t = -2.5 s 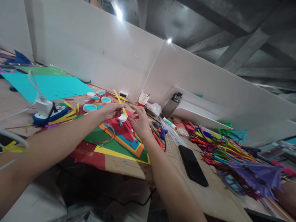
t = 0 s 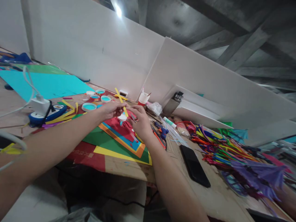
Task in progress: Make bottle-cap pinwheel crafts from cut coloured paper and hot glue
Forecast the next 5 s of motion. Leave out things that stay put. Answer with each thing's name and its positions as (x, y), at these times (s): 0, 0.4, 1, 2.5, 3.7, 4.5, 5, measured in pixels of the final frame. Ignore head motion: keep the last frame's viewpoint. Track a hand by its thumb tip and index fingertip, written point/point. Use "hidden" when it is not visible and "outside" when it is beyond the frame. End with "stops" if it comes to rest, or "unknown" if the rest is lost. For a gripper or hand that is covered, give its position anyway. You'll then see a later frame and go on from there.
yellow paper strip: (122, 103) (124, 105) (133, 115) (136, 114) (127, 109) (126, 110) (124, 110)
left hand: (126, 105)/(127, 106) (126, 104)/(127, 107) (135, 117)/(130, 123) (135, 118)/(134, 121) (127, 100)/(128, 101) (126, 101)/(127, 101) (123, 101)/(124, 100)
right hand: (130, 118)/(126, 109) (124, 118)/(121, 119) (134, 112)/(137, 114) (143, 108)/(145, 106) (127, 118)/(127, 118) (125, 119)/(126, 119) (124, 119)/(125, 120)

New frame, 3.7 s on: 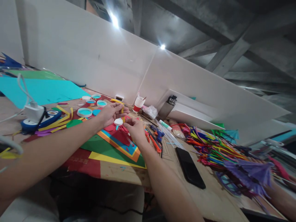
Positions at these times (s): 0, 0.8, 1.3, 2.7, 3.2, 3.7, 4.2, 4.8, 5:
right hand: (123, 123)/(123, 123) (121, 123)/(122, 124) (120, 124)/(121, 125) (121, 122)/(124, 123) (122, 121)/(124, 123) (122, 122)/(125, 123) (122, 122)/(125, 123) (122, 122)/(123, 123) (129, 120)/(129, 121)

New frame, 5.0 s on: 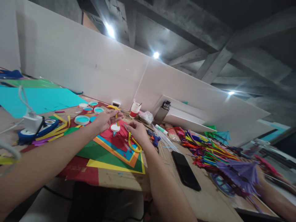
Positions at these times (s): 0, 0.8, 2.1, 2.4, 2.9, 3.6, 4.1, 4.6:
yellow paper strip: (117, 117) (118, 120) (116, 118) (116, 118) (117, 120) (115, 121) stops
scissors with red and yellow handles: (132, 141) (138, 126) (135, 132) (135, 132) (133, 133) stops
left hand: (118, 112)/(120, 112) (123, 117)/(122, 120) (121, 113)/(121, 118) (120, 113)/(121, 118) (122, 116)/(120, 121) (120, 118)/(118, 122) stops
right hand: (127, 127)/(127, 128) (137, 134)/(135, 127) (132, 134)/(132, 142) (133, 134)/(132, 141) (131, 133)/(129, 139) (129, 133)/(127, 138) stops

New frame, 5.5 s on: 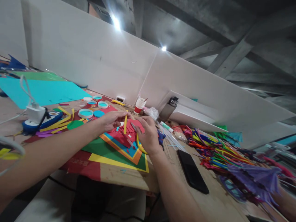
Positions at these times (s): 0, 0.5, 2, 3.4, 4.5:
yellow paper strip: (125, 124) (126, 129) (132, 121) (134, 121) (135, 122)
left hand: (128, 113)/(129, 115) (131, 119)/(131, 121) (135, 120)/(135, 124) stops
right hand: (138, 125)/(134, 117) (130, 128)/(126, 129) (132, 125)/(131, 125) (134, 124)/(133, 124) (134, 125)/(135, 127)

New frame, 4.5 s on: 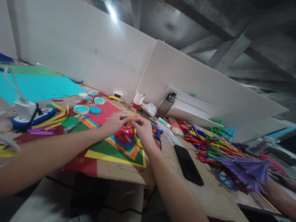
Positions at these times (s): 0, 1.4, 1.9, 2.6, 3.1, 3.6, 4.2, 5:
left hand: (132, 118)/(133, 121) (133, 120)/(134, 121) (133, 119)/(133, 122) (130, 112)/(130, 114) (132, 115)/(134, 115) (132, 115)/(134, 118) (132, 116)/(134, 118) (131, 113)/(132, 114)

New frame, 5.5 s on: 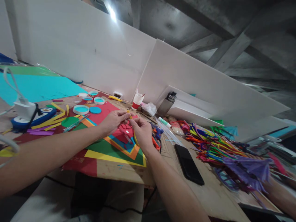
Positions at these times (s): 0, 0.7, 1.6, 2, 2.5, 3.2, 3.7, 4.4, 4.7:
yellow paper strip: (130, 115) (131, 120) (126, 111) (124, 106) (122, 103) (122, 102) (123, 103) stops
scissors with red and yellow handles: (136, 138) (136, 138) (137, 132) (144, 116) (138, 123) stops
left hand: (132, 114)/(133, 115) (131, 122)/(129, 122) (127, 111)/(126, 114) (124, 109)/(123, 110) (122, 106)/(122, 107) (121, 106)/(122, 106) (122, 106)/(121, 107) (122, 107)/(122, 107) (124, 108)/(122, 110)
right hand: (131, 119)/(130, 123) (134, 120)/(133, 123) (141, 137)/(139, 129) (140, 125)/(139, 112) (135, 124)/(132, 127) (134, 124)/(134, 132) stops

